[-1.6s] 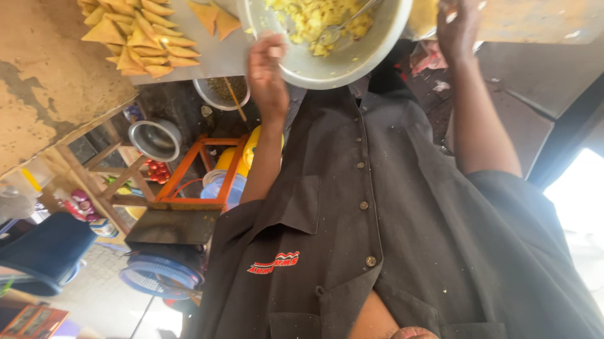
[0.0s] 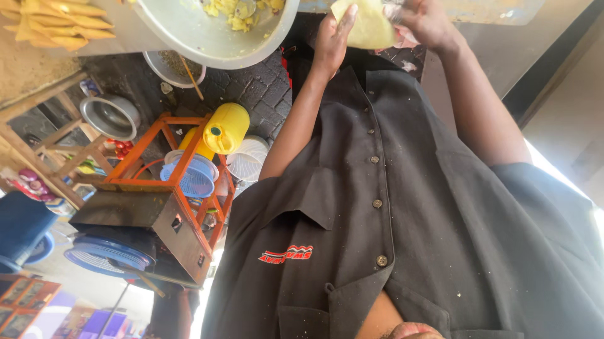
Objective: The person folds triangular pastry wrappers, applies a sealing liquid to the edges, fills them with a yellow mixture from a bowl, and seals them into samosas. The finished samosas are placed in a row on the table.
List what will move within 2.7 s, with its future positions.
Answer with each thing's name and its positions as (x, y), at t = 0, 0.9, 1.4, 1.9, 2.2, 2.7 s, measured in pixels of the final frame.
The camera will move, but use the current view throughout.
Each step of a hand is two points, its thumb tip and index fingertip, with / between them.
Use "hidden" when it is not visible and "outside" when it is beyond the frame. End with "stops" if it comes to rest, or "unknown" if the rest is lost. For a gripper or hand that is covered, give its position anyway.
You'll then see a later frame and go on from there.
pastry wrapper: (366, 24) outside outside (373, 1) stops
left hand: (349, 12)/(358, 9) (361, 9)/outside (375, 14)/outside (356, 2)/outside outside outside

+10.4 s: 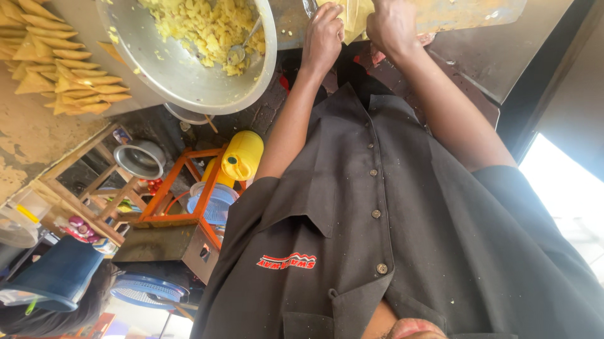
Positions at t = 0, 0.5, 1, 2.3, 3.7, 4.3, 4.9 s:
pastry wrapper: (356, 21) (363, 17) (363, 7) hidden outside stops
pastry wrapper: hidden hidden hidden hidden (339, 31) (338, 8) (347, 1)
left hand: (334, 29)/(337, 30) outside unknown
right hand: (378, 12)/(376, 2) (381, 7)/(381, 2) (356, 37)/(357, 20) (372, 18)/(383, 14) (353, 37)/(354, 16) (359, 13)/outside outside

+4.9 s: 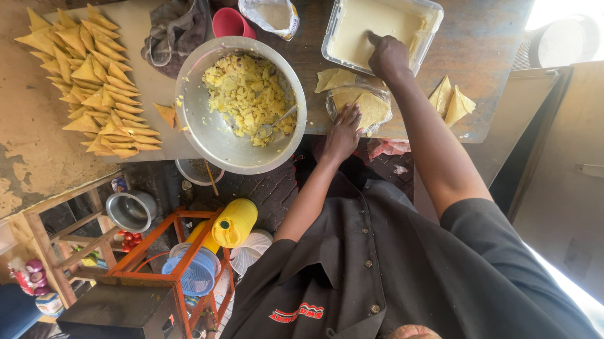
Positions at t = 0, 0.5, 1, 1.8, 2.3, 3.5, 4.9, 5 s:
pastry wrapper: (369, 110) (364, 115) (368, 109) (367, 112) (366, 113) (430, 88) (450, 82) (450, 82)
left hand: (362, 129)/(360, 112) (349, 123)/(354, 115) (346, 124)/(352, 124) (347, 117)/(349, 121) (356, 111)/(358, 97) (349, 105)/(350, 101) (376, 119)/(377, 114) (378, 119)/(377, 114)
right hand: (380, 46)/(368, 32) (377, 114)/(376, 114) (369, 139)/(367, 110) (368, 140)/(363, 130) (386, 108)/(389, 99) (434, 97)/(442, 93) (385, 119)/(383, 110) (385, 120)/(383, 110)

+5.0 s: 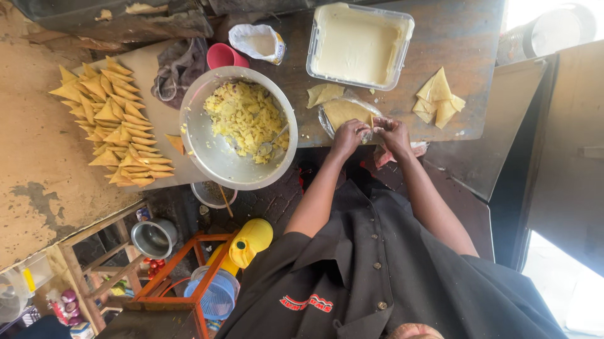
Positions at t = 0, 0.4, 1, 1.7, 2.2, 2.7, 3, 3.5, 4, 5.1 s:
pastry wrapper: (349, 114) (349, 116) (346, 124) (343, 137) (350, 125) (348, 126) (348, 126) (352, 125) (349, 127) (354, 124)
left hand: (369, 130)/(367, 125) (370, 129)/(368, 126) (316, 125)/(320, 123) (323, 131)/(325, 130) (334, 129)/(328, 118) (338, 141)/(345, 130) (339, 141)/(346, 129) (339, 139)/(345, 132) (337, 135)/(340, 134) (336, 137)/(339, 137)
right hand: (377, 129)/(374, 121) (377, 128)/(374, 121) (379, 127)/(379, 121) (350, 140)/(354, 126) (367, 125)/(366, 109) (359, 134)/(347, 114) (356, 105)/(347, 98) (365, 73)/(355, 68) (360, 133)/(354, 113) (356, 149)/(346, 134)

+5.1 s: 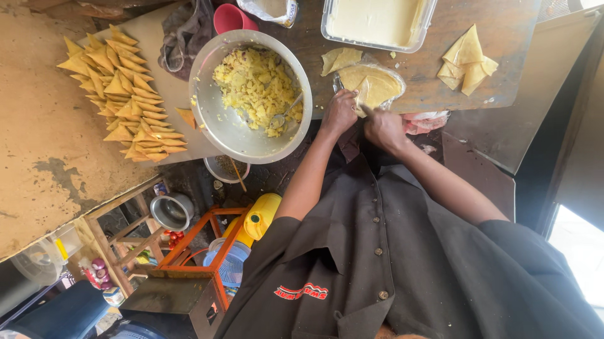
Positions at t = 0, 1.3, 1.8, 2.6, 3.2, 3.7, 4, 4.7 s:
pastry wrapper: (370, 93) (371, 88) (385, 85) (444, 55) stops
pastry wrapper: hidden hidden hidden (373, 83) (350, 99) (372, 92) (369, 93) (374, 92)
left hand: (350, 108)/(354, 108) (361, 73)/(362, 73) (363, 75)/(361, 73) (371, 102)/(367, 87) (338, 97)/(339, 92) (354, 105)/(363, 93) stops
right hand: (372, 122)/(362, 105) (361, 113)/(361, 100) (392, 89)/(398, 90) (375, 98)/(379, 93) (364, 101)/(369, 94) (389, 90)/(382, 77) (383, 95)/(370, 78) (394, 31)/(383, 25)

